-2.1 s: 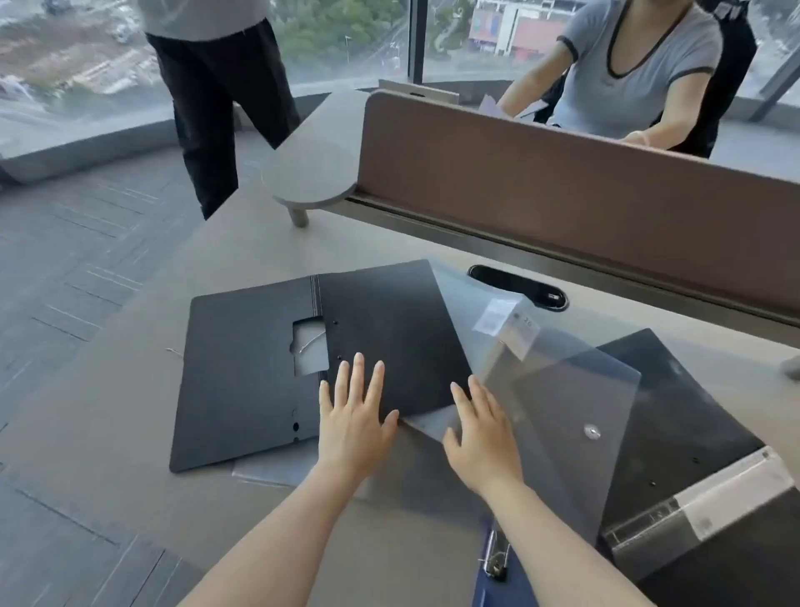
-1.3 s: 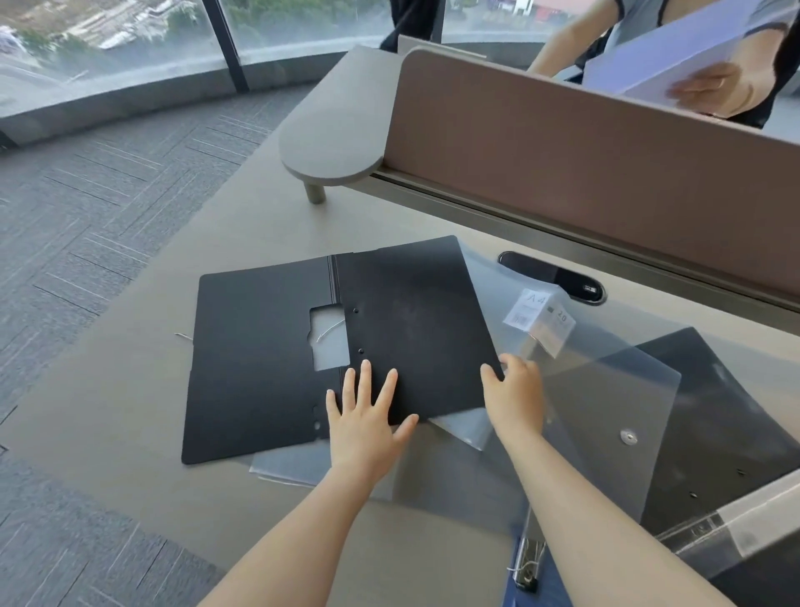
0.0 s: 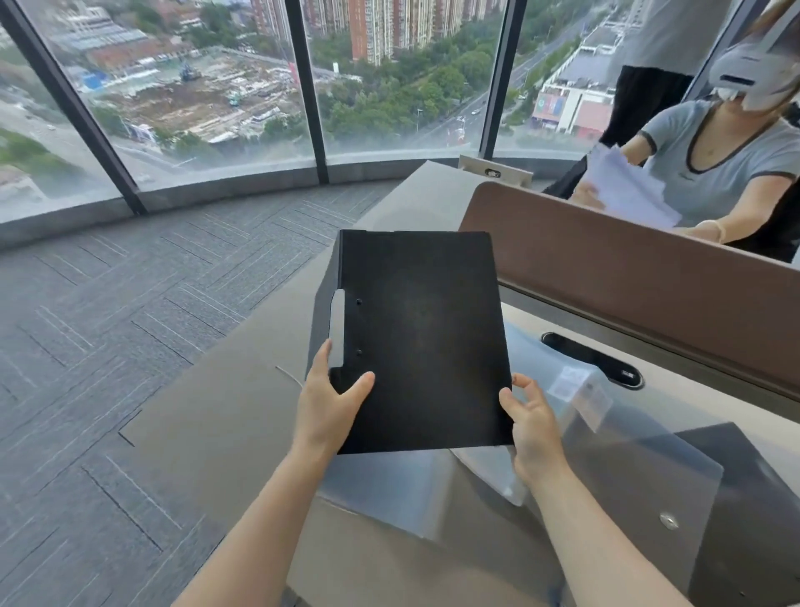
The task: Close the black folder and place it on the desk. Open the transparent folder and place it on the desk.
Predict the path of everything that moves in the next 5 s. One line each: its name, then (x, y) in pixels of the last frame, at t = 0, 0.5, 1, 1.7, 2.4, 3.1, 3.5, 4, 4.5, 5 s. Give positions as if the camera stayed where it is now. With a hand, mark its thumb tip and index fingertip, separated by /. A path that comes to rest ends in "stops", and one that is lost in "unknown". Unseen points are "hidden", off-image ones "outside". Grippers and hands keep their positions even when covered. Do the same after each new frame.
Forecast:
black folder with spine cutout: (415, 340) (377, 347) (365, 406) (330, 435) (328, 437) (314, 435) stops
transparent folder with white label: (575, 451) (575, 451) (575, 451) (575, 451) (575, 451) (575, 451) (575, 451) (554, 435) (555, 434) (558, 426)
left hand: (370, 372)/(328, 339) (336, 386)/(332, 357) (322, 438)/(323, 412) (281, 439)/(277, 442) (285, 441)/(253, 426) (495, 438)/(484, 412) (559, 459)/(535, 413) (552, 459)/(531, 413) (554, 456)/(529, 411) (570, 435)/(547, 387)
right hand: (503, 389)/(494, 379) (468, 376)/(456, 367) (437, 424)/(428, 400) (383, 457)/(389, 448) (380, 448)/(393, 456) (559, 432)/(566, 407) (593, 415)/(606, 394) (584, 385)/(599, 365) (598, 371)/(600, 359) (610, 360)/(613, 357)

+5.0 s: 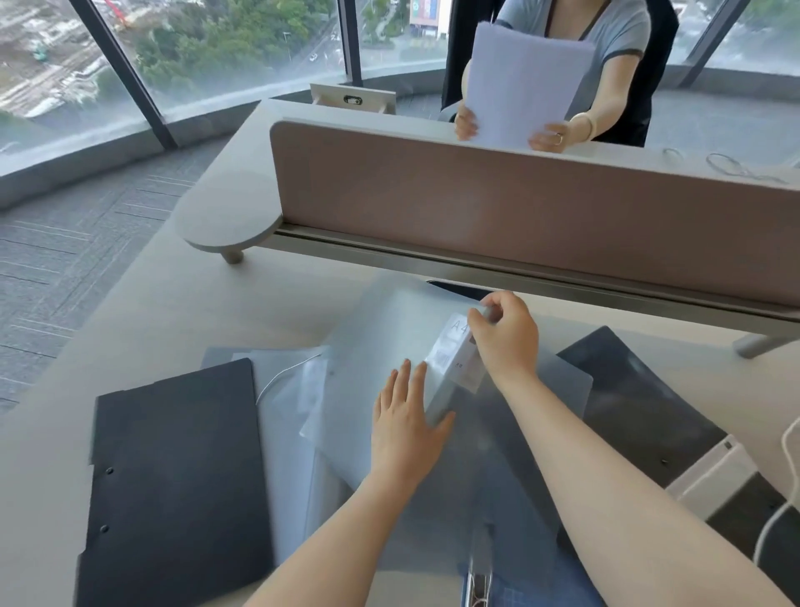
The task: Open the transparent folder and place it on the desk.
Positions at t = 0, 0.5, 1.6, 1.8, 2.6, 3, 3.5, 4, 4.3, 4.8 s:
transparent folder with white label: (431, 407) (405, 419) (163, 398) (162, 433) (170, 499) (174, 497) (161, 498) (171, 498) stops
left hand: (450, 407)/(420, 359) (402, 393)/(397, 377) (38, 366)/(58, 376) (51, 401)/(61, 404) (98, 470)/(100, 467) (143, 493)/(106, 458) (234, 489)/(215, 437) stops
right hand: (476, 312)/(480, 307) (414, 299)/(424, 298) (283, 348)/(282, 338) (277, 386)/(270, 371) (254, 478)/(264, 452) (249, 473)/(268, 460) (270, 467)/(268, 479) (266, 448)/(258, 458) (255, 449)/(247, 457) (246, 427)/(243, 433)

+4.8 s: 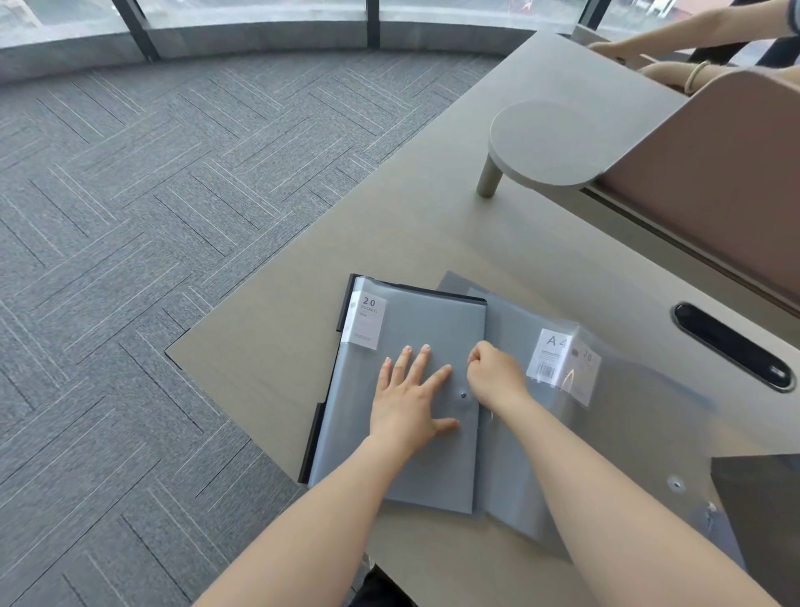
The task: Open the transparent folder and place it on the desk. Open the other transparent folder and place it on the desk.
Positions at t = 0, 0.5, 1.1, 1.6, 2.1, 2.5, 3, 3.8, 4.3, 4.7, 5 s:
transparent folder with white label: (556, 428) (556, 428) (556, 428) (556, 428) (556, 428) (556, 428) (542, 428) (586, 426) (698, 453) (788, 429) (769, 411)
left hand: (458, 416)/(447, 358) (443, 407)/(432, 350) (457, 413)/(431, 347) (455, 412)/(429, 347) (444, 410)/(415, 343) (559, 409)/(532, 345) (564, 412)/(537, 354) (614, 414)/(584, 347) (706, 412)/(689, 384) (752, 373)/(710, 396) (750, 318)/(690, 323)
right hand: (483, 365)/(472, 369) (449, 393)/(440, 377) (495, 392)/(488, 384) (470, 364)/(466, 362) (536, 357)/(524, 354) (599, 360)/(606, 329) (577, 343)/(580, 318) (650, 320)/(659, 332) outside outside outside

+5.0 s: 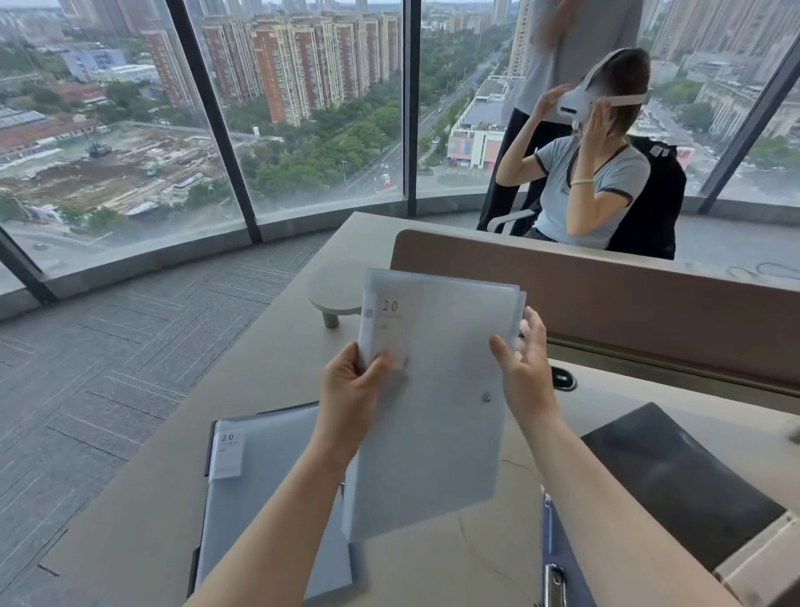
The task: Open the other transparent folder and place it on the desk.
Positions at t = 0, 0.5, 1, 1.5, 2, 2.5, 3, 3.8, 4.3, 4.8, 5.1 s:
transparent folder with white label: (431, 398) (417, 448) (406, 502) (413, 514) (410, 516) (410, 517) (409, 519) (410, 522) (411, 523) (415, 511) (379, 495)
left hand: (391, 353)/(383, 366) (364, 394)/(368, 394) (365, 464)/(358, 447) (386, 506)/(364, 455) (439, 526)/(432, 476) (439, 526)/(434, 476) (437, 526)/(429, 474) (434, 526)/(426, 474) (377, 487)/(346, 482) (362, 457)/(353, 463) (321, 446)/(315, 453)
right hand: (493, 334)/(521, 303) (480, 435)/(478, 434) (467, 498)/(465, 504) (469, 498)/(480, 513) (491, 512)/(494, 515) (454, 475)/(455, 478) (469, 511)/(474, 521) (461, 471)/(469, 478) (482, 498)/(480, 506) (474, 490)/(475, 495) (440, 465)/(440, 461)

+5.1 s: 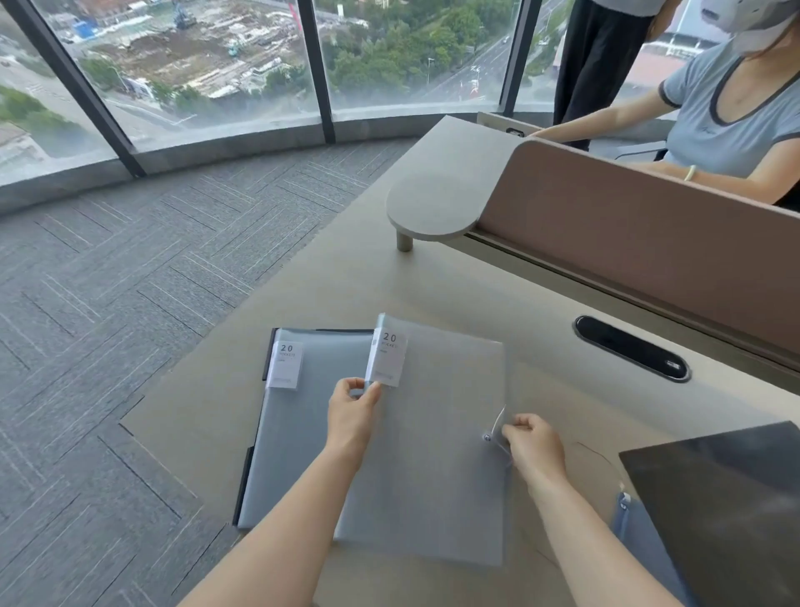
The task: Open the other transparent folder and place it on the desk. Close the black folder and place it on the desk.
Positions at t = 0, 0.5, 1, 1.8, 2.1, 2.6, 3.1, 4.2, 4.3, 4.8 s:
transparent folder with white label: (298, 419) (298, 419) (397, 371) (483, 507) (508, 431) stops
transparent folder with white label: (428, 438) (347, 427) (342, 431) (413, 452) (404, 452) (392, 389) stops
black folder with white spine label: (731, 519) (731, 519) (731, 519) (731, 519) (731, 519) (731, 519) (731, 519) outside outside outside
left hand: (379, 384)/(371, 387) (284, 393)/(277, 391) (275, 394)/(270, 390) (377, 409)/(383, 401) (390, 407)/(371, 380) (667, 521)/(670, 493) outside outside outside outside
right hand: (504, 431)/(505, 426) (403, 407)/(407, 393) (403, 413)/(409, 402) (499, 465)/(497, 460) (577, 489)/(566, 471) outside outside outside outside outside

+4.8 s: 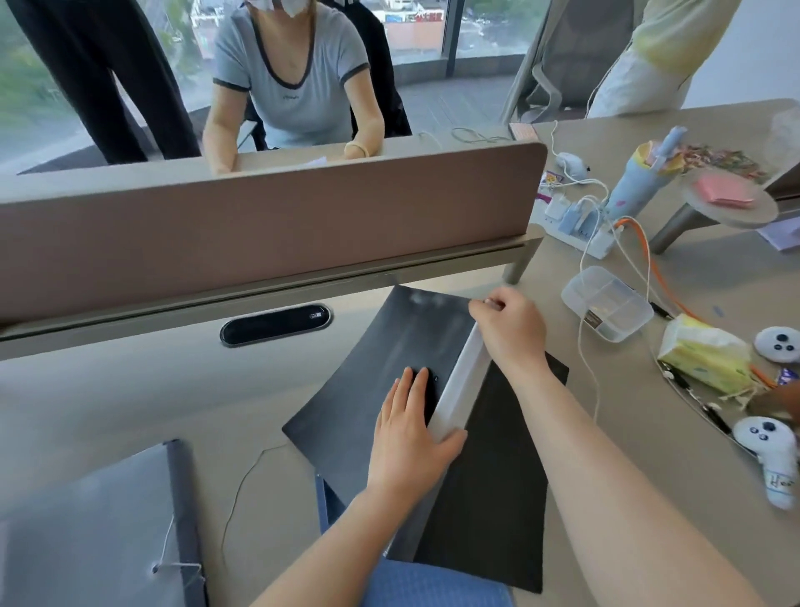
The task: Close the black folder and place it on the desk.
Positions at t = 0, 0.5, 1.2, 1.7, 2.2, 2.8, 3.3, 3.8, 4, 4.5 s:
black folder with white spine label: (444, 432) (361, 428) (151, 425) (109, 590) outside outside outside outside outside outside
left hand: (461, 425)/(422, 363) (348, 422)/(347, 403) outside/(12, 440) outside outside outside outside outside outside outside
right hand: (478, 306)/(490, 320) (340, 281)/(352, 297) (210, 366)/(236, 322) (176, 526)/(170, 513) (159, 563)/(170, 539) (169, 557)/(199, 519) (168, 570)/(173, 566) (175, 569)/(184, 559) (180, 560)/(209, 536) (211, 569)/(220, 565)

